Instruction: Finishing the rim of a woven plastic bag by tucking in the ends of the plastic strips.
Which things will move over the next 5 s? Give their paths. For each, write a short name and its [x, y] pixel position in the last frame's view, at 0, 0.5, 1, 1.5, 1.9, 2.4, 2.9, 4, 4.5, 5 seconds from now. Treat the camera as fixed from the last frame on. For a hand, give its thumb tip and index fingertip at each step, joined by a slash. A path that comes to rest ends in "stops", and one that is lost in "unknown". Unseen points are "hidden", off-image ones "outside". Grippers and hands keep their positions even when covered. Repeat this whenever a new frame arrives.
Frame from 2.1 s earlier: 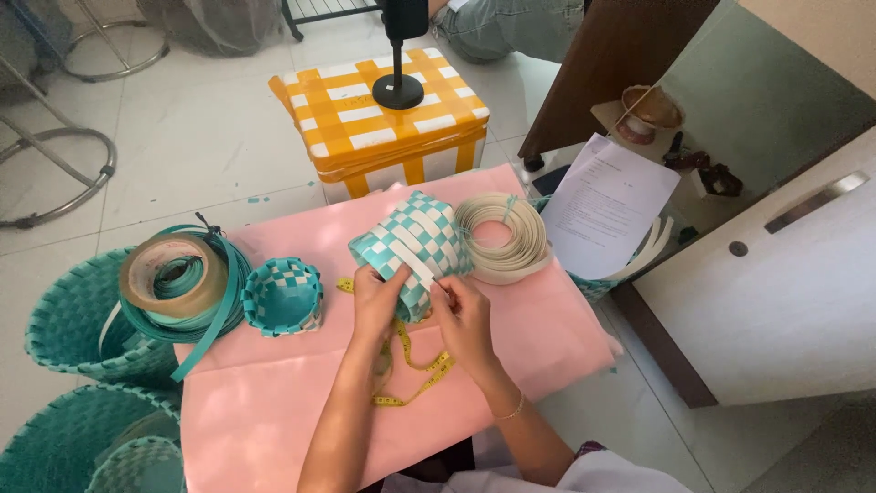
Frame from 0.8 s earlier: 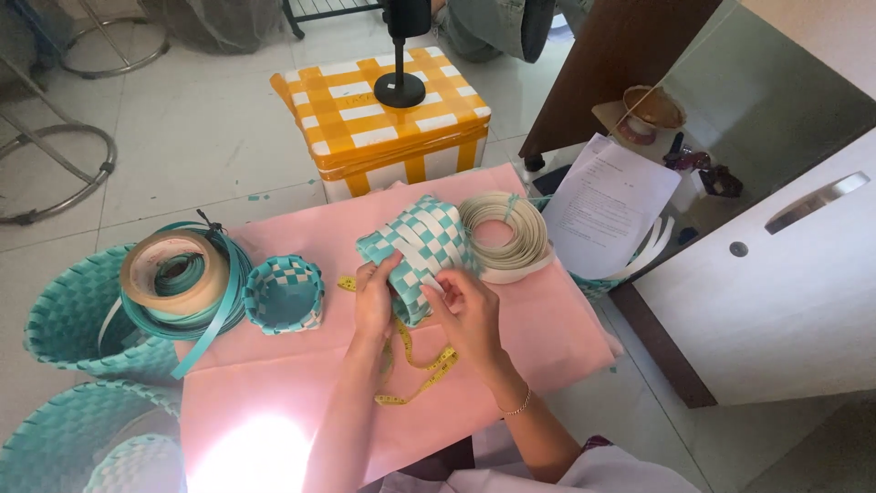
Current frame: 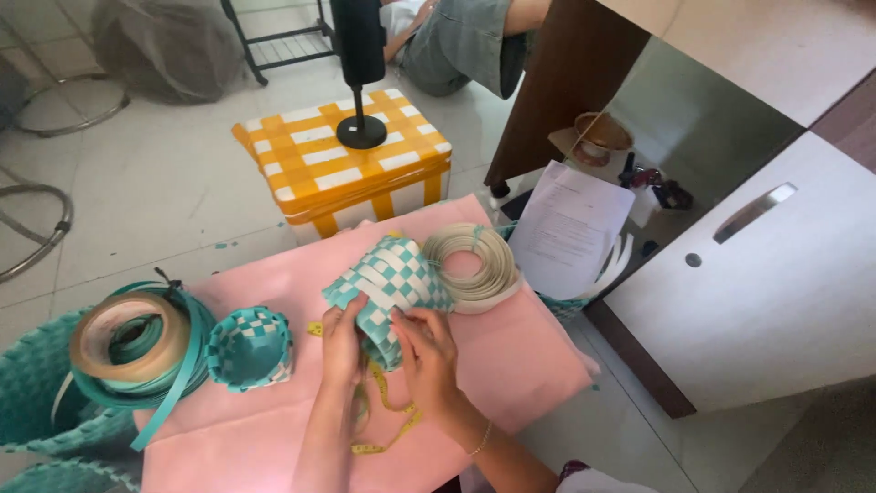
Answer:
left hand: [365, 294]/[365, 306] [365, 299]/[369, 313] [362, 299]/[370, 302] [359, 297]/[365, 306] [358, 297]/[360, 312] [369, 302]/[356, 330] [371, 303]/[362, 330] [365, 304]/[373, 303] [371, 301]/[379, 316] [371, 302]/[379, 305]
right hand: [400, 326]/[393, 311] [401, 325]/[397, 312] [399, 332]/[396, 326] [409, 341]/[395, 321] [409, 340]/[393, 321] [407, 331]/[412, 319] [406, 331]/[406, 323] [421, 340]/[416, 331] unknown

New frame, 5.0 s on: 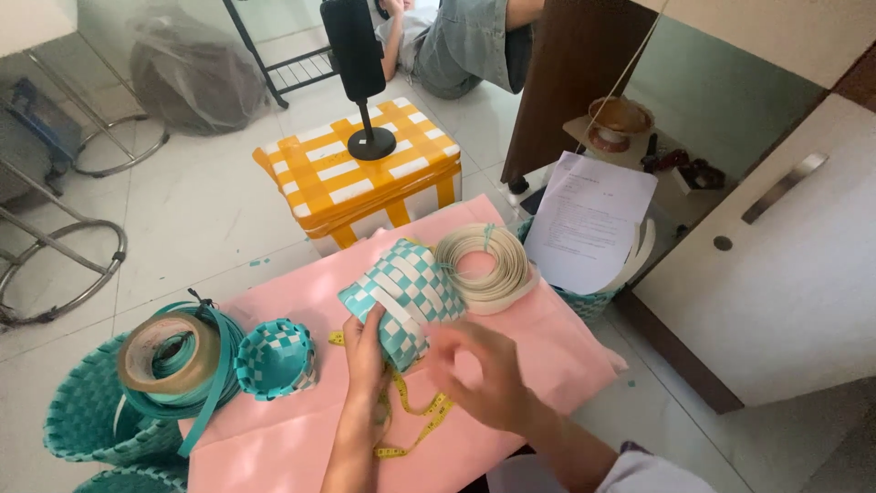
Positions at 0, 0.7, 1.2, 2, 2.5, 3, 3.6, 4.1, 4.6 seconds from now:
teal and white checkered woven bag: [402, 299] [401, 297] [373, 285] [359, 274] [367, 275] [367, 278] [365, 279] [341, 272] [365, 295]
left hand: [379, 304]/[388, 306] [395, 310]/[386, 333] [369, 313]/[375, 322] [339, 294]/[344, 309] [356, 291]/[354, 302] [359, 303]/[353, 303] [352, 292]/[346, 303] [360, 302]/[345, 306] [339, 284]/[341, 293]
right hand: [441, 368]/[447, 339] [424, 333]/[423, 324] [403, 314]/[393, 304] [382, 299]/[363, 294] [377, 290]/[359, 291] [376, 302]/[352, 302] [378, 301]/[360, 302] [368, 294]/[382, 298] [383, 282]/[377, 266]

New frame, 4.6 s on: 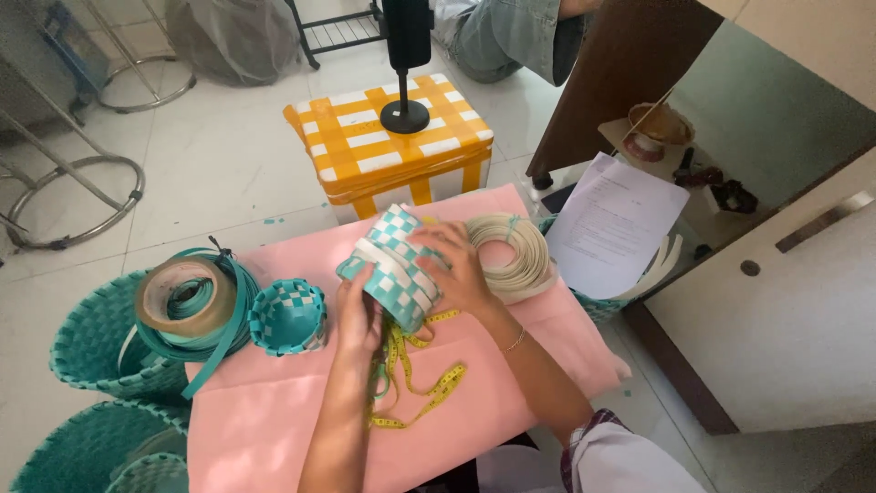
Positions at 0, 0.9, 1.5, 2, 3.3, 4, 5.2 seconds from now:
left hand: [371, 251]/[368, 261] [365, 288]/[371, 272] [352, 285]/[366, 264] [356, 292]/[374, 266] [375, 277]/[387, 264] [345, 273]/[349, 281] [387, 283]/[384, 269]
right hand: [416, 256]/[410, 239] [425, 243]/[428, 216] [411, 268]/[417, 266] [403, 277]/[411, 277] [413, 266]/[416, 264] [408, 273]/[415, 277] [449, 232]/[441, 224]

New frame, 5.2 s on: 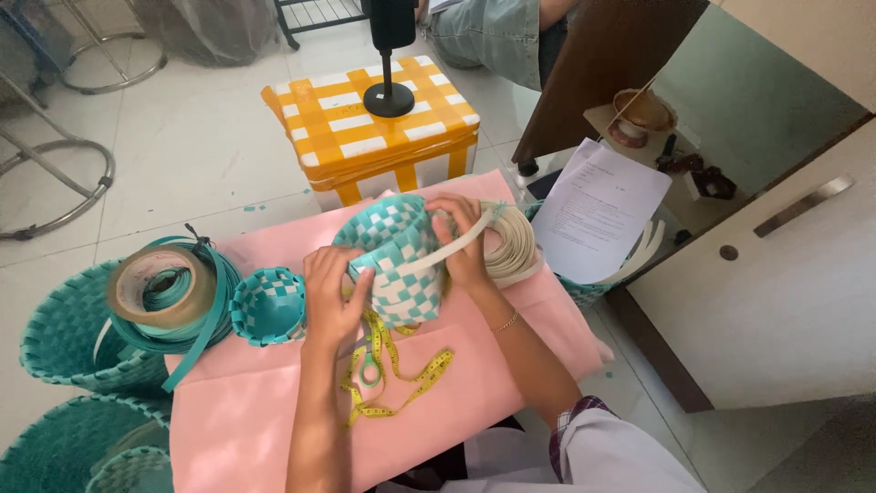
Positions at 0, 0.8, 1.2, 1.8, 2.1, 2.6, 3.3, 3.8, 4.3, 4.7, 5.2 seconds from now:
teal and white checkered woven bag: [390, 259] [388, 252] [383, 251] [389, 251] [388, 249] [391, 240] [395, 238] [382, 246] stops
left hand: [370, 270]/[367, 256] [370, 261]/[367, 255] [372, 261]/[370, 252] [396, 283]/[373, 263] [382, 270]/[371, 265] [361, 269]/[366, 281] [355, 259]/[357, 270] [363, 252]/[328, 269] [330, 246]/[281, 245] [354, 252]/[277, 254] [341, 263]/[312, 246]
right hand: [434, 217]/[425, 210] [404, 246]/[412, 243] [396, 251]/[400, 251] [396, 257]/[395, 214] [379, 280]/[395, 206] [393, 271]/[406, 190] [397, 255]/[417, 181] [393, 248]/[407, 195] [406, 240]/[413, 224] [392, 250]/[409, 257] [395, 251]/[413, 247]

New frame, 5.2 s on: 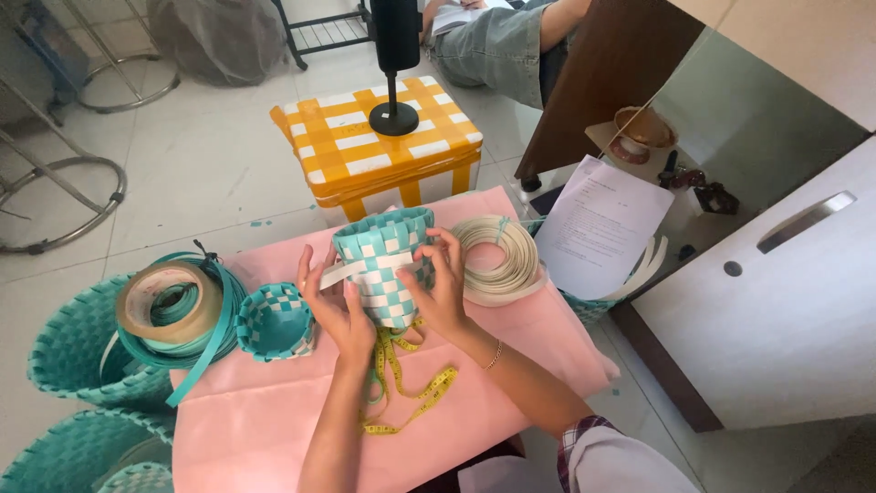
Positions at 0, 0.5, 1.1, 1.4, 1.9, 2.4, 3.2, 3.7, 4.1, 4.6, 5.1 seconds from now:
teal and white checkered woven bag: [383, 264] [391, 270] [398, 276] [384, 275] [375, 284] [368, 287] [406, 288] [415, 277] [418, 281] stops
left hand: [348, 280]/[321, 263] [326, 288]/[342, 251] [363, 284]/[354, 304] [356, 281]/[363, 261] [364, 312]/[361, 324] [290, 322]/[295, 335] [360, 294]/[352, 303] [346, 302]/[368, 277] [380, 289]/[377, 286] [384, 284]/[373, 269] [388, 285]/[375, 266]
right hand: [400, 268]/[419, 263] [419, 254]/[427, 260] [489, 221]/[485, 220] [454, 241]/[453, 234] [438, 261]/[413, 248] [383, 300]/[378, 248] [415, 282]/[412, 275] [425, 261]/[423, 250] [419, 287]/[418, 261] [418, 289]/[409, 274] [416, 294]/[408, 277]

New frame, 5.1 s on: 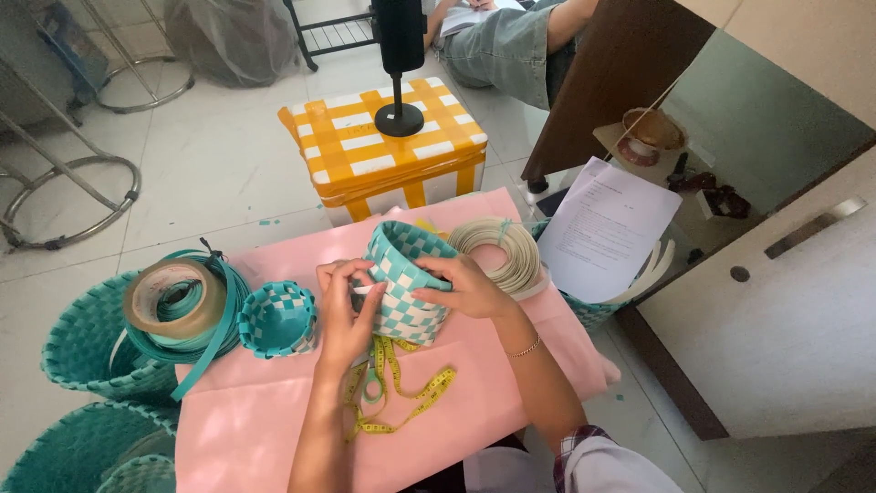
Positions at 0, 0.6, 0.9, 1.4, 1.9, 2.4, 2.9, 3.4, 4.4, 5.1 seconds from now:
teal and white checkered woven bag: [409, 282] [404, 288] [400, 289] [388, 283] [387, 280] [386, 281] [384, 277] [388, 278] [374, 282] [373, 281]
left hand: [383, 282]/[370, 264] [392, 297]/[386, 272] [389, 300]/[382, 268] [353, 272]/[325, 243] [352, 264]/[332, 243] [357, 262]/[332, 263] [337, 259]/[334, 271] [354, 263]/[351, 272] [336, 260]/[338, 271] [318, 263]/[338, 240]
right hand: [410, 292]/[403, 275] [410, 299]/[399, 280] [404, 296]/[390, 276] [390, 273]/[375, 255] [385, 272]/[372, 250] [380, 271]/[368, 253] [380, 264]/[373, 256] [381, 268]/[367, 251] [372, 267]/[394, 273] [408, 255]/[406, 264]

